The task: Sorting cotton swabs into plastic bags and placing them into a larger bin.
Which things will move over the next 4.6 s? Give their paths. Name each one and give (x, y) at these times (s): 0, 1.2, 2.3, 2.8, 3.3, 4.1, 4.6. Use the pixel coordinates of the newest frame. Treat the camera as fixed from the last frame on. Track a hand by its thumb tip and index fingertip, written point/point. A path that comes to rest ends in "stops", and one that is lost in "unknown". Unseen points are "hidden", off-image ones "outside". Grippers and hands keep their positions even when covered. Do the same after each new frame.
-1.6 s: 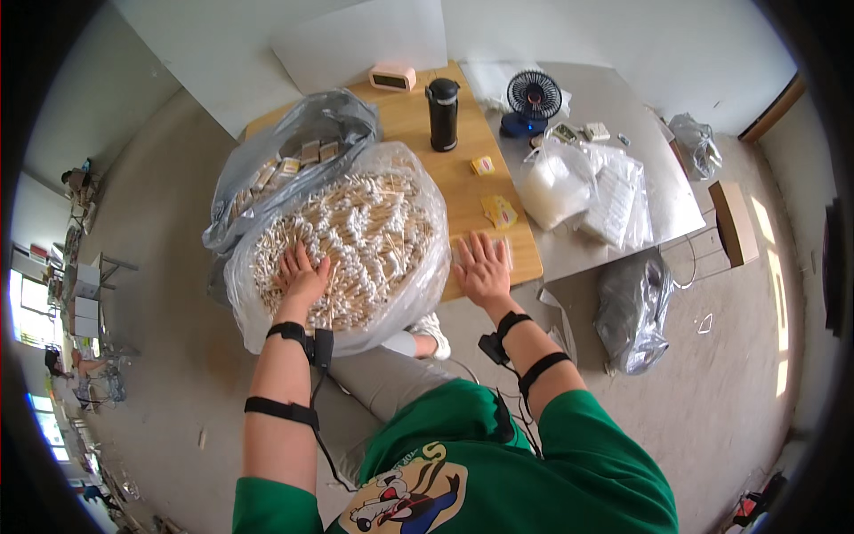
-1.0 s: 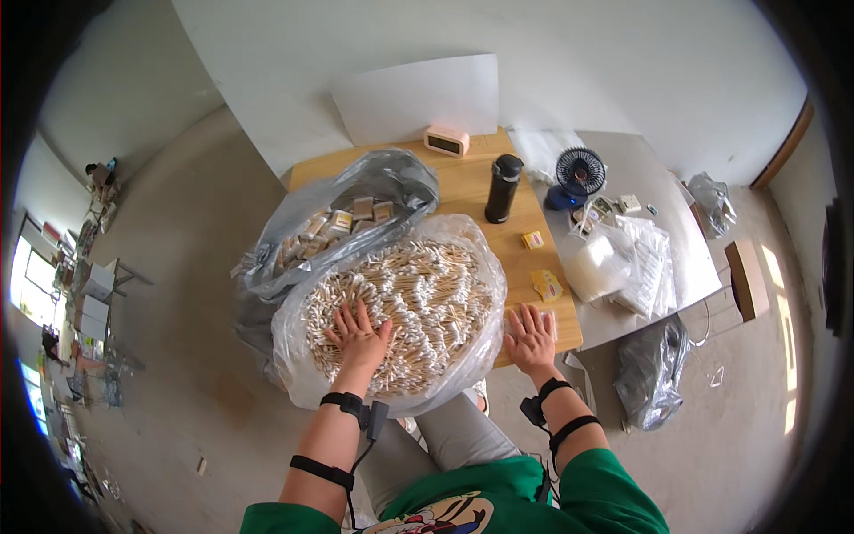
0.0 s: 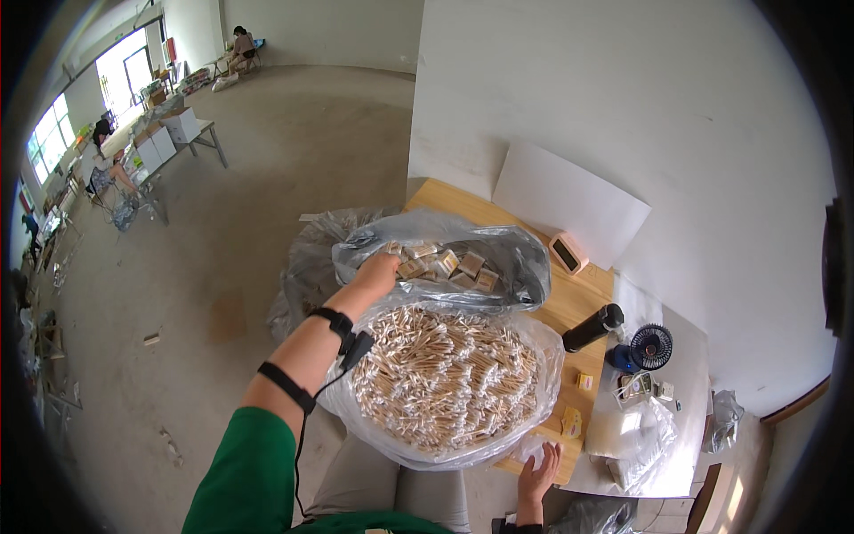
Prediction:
clear plastic cotton swab packet: hidden (407, 252) (425, 346) (417, 341) (409, 345) (443, 412) (451, 414)
left hand: (395, 264)/(397, 263) (405, 266)/(409, 246) (421, 359)/(423, 337) (406, 342)/(400, 342) (409, 350)/(405, 352) (444, 416)/(439, 416) (448, 420)/(439, 419)
right hand: (532, 459)/(545, 445) (537, 471)/(535, 465) (483, 419)/(479, 413) (462, 404)/(458, 397) (462, 406)/(458, 400) (450, 425)/(454, 410) (457, 417)/(465, 406)

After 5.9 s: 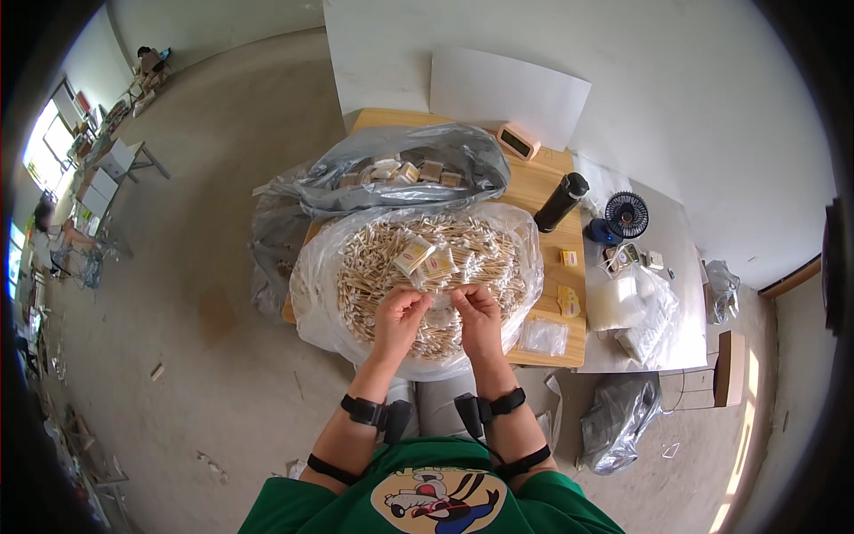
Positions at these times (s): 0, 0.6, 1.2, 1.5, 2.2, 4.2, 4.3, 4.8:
clear plastic cotton swab packet: (442, 302) (434, 305) (425, 310) (393, 299) (401, 305) (545, 335) stops
yellow paper label: hidden (440, 312) (438, 311) (447, 300) (485, 318) hidden hidden hidden
left hand: (428, 299)/(424, 301) (416, 290)/(410, 295) (402, 293)/(401, 305) (367, 288)/(365, 298) (373, 292)/(373, 303) (511, 328)/(511, 318) (503, 320)/(504, 313) (411, 269)/(402, 255)
right hand: (454, 293)/(454, 293) (452, 289)/(450, 286) (460, 296)/(458, 304) (464, 287)/(468, 287) (480, 324)/(492, 311) (525, 350)/(533, 328) (526, 350)/(534, 328) (540, 337)/(554, 320)

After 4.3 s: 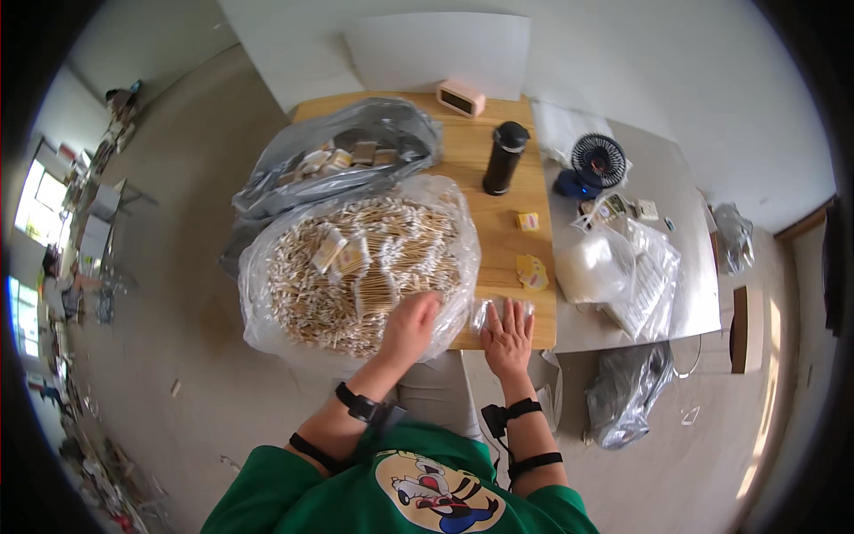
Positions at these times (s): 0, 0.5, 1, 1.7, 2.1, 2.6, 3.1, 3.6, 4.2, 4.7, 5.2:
clear plastic cotton swab packet: (499, 315) (477, 322) stops
clear plastic cotton swab packet: (328, 250) (332, 248) (353, 279) (351, 290) (361, 288) (359, 281) (335, 287) (326, 280) (335, 290) stops
yellow paper label: hidden hidden hidden hidden hidden (358, 280) hidden hidden (338, 290) (349, 291) (347, 292)
left hand: (436, 307)/(436, 299) (335, 264)/(325, 251) (331, 279)/(342, 282) (357, 299)/(356, 305) (355, 305)/(349, 308) (334, 289)/(323, 287) (335, 296)/(327, 286) (319, 285)/(316, 283) (323, 287)/(325, 296) (318, 282)/(321, 290) (320, 279)/(323, 296)
right hand: (486, 331)/(492, 306) (495, 317)/(508, 297) (360, 271)/(370, 254) (360, 306)/(354, 286) (385, 294)/(385, 273) (392, 288)/(384, 273) (349, 288)/(350, 276) (347, 276)/(349, 269) (350, 278)/(352, 277) (368, 272)/(367, 277) (373, 271)/(377, 278)

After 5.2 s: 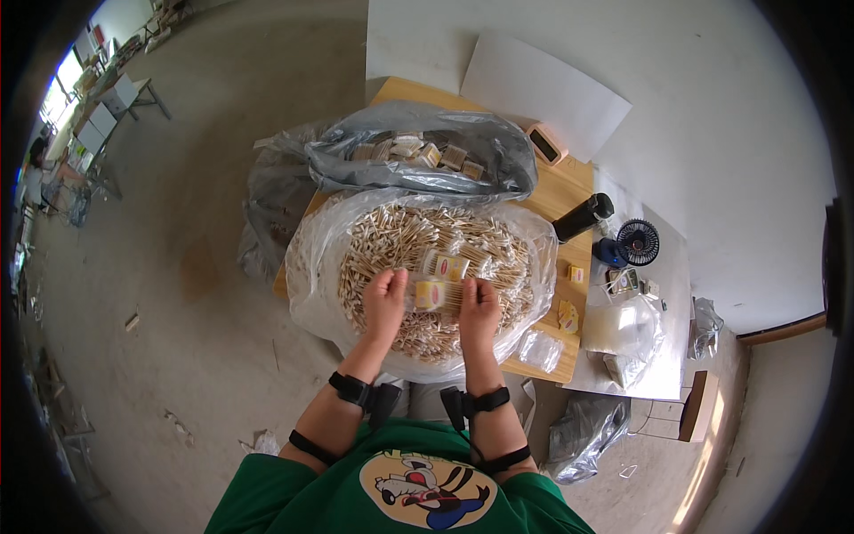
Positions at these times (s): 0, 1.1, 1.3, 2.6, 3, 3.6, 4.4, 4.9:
clear plastic cotton swab packet: (424, 294) (452, 303) (474, 316) (536, 346) stops
clear plastic cotton swab packet: (447, 267) (447, 267) (447, 267) (454, 268) (444, 254) (449, 289) (446, 300) (459, 299)
yellow paper label: (430, 294) (473, 308) (537, 313) hidden hidden hidden hidden hidden
left hand: (408, 272)/(401, 290) (440, 279)/(427, 286) (458, 290)/(447, 303) (443, 282)/(460, 257) (434, 264)/(436, 249) (427, 297)/(430, 301) (445, 306)/(436, 307) (454, 315)/(440, 309)
right hand: (464, 281)/(460, 288) (486, 310)/(489, 305) (546, 315)/(550, 313) (518, 349)/(536, 329) (534, 336)/(548, 321) (473, 280)/(474, 272) (457, 308)/(458, 292) (476, 301)/(476, 293)

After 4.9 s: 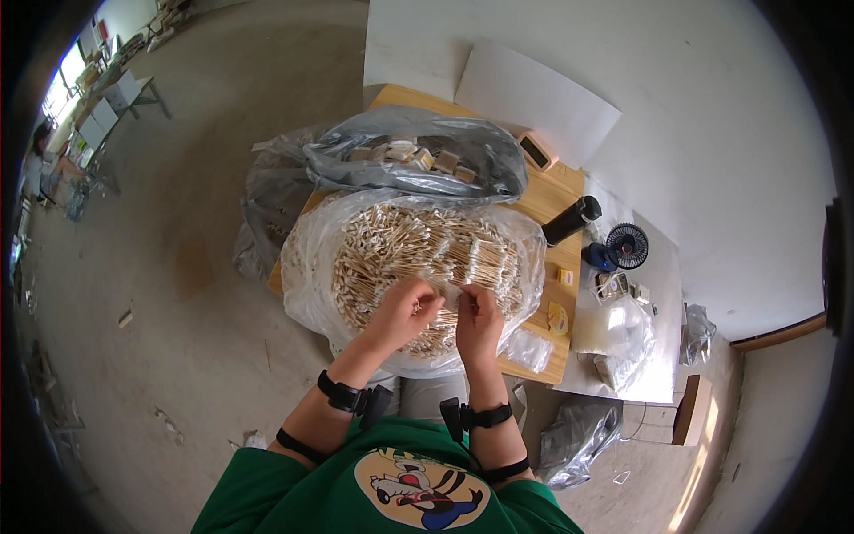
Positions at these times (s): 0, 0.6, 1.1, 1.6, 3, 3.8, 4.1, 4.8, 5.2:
clear plastic cotton swab packet: (448, 294) (428, 281) (427, 276) (420, 281) (362, 260) (399, 271) (523, 347) stops
yellow paper label: hidden hidden hidden (421, 281) (426, 257) (509, 283) (559, 327) hidden hidden
left hand: (443, 311)/(430, 305) (424, 290)/(416, 279) (413, 269)/(403, 271) (409, 267)/(401, 274) (333, 244)/(336, 248) (365, 257)/(368, 258) (496, 321)/(495, 322) (516, 352)/(511, 341) (447, 213)/(452, 196)
right hand: (465, 298)/(465, 290) (438, 285)/(443, 274) (456, 269)/(450, 265) (454, 278)/(445, 278) (453, 253)/(464, 246) (513, 292)/(516, 297) (560, 328)/(561, 331) (515, 352)/(531, 334) (505, 349)/(521, 331)

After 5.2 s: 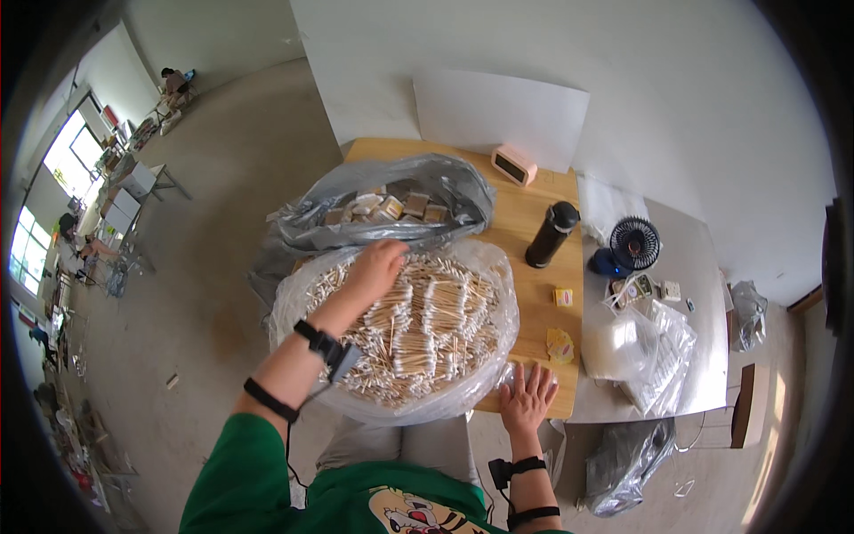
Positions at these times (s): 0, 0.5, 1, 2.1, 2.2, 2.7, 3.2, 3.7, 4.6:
handful of cotton swab packets: hidden hidden hidden hidden (361, 228) (379, 229) (390, 223) (397, 223) (383, 204)
left hand: (403, 261)/(406, 243) (388, 274)/(384, 276) (378, 248)/(375, 223) (390, 220)/(386, 220) (353, 237)/(345, 231) (382, 244)/(373, 219) (408, 239)/(384, 214) (417, 236)/(389, 214) (381, 227)/(377, 194)

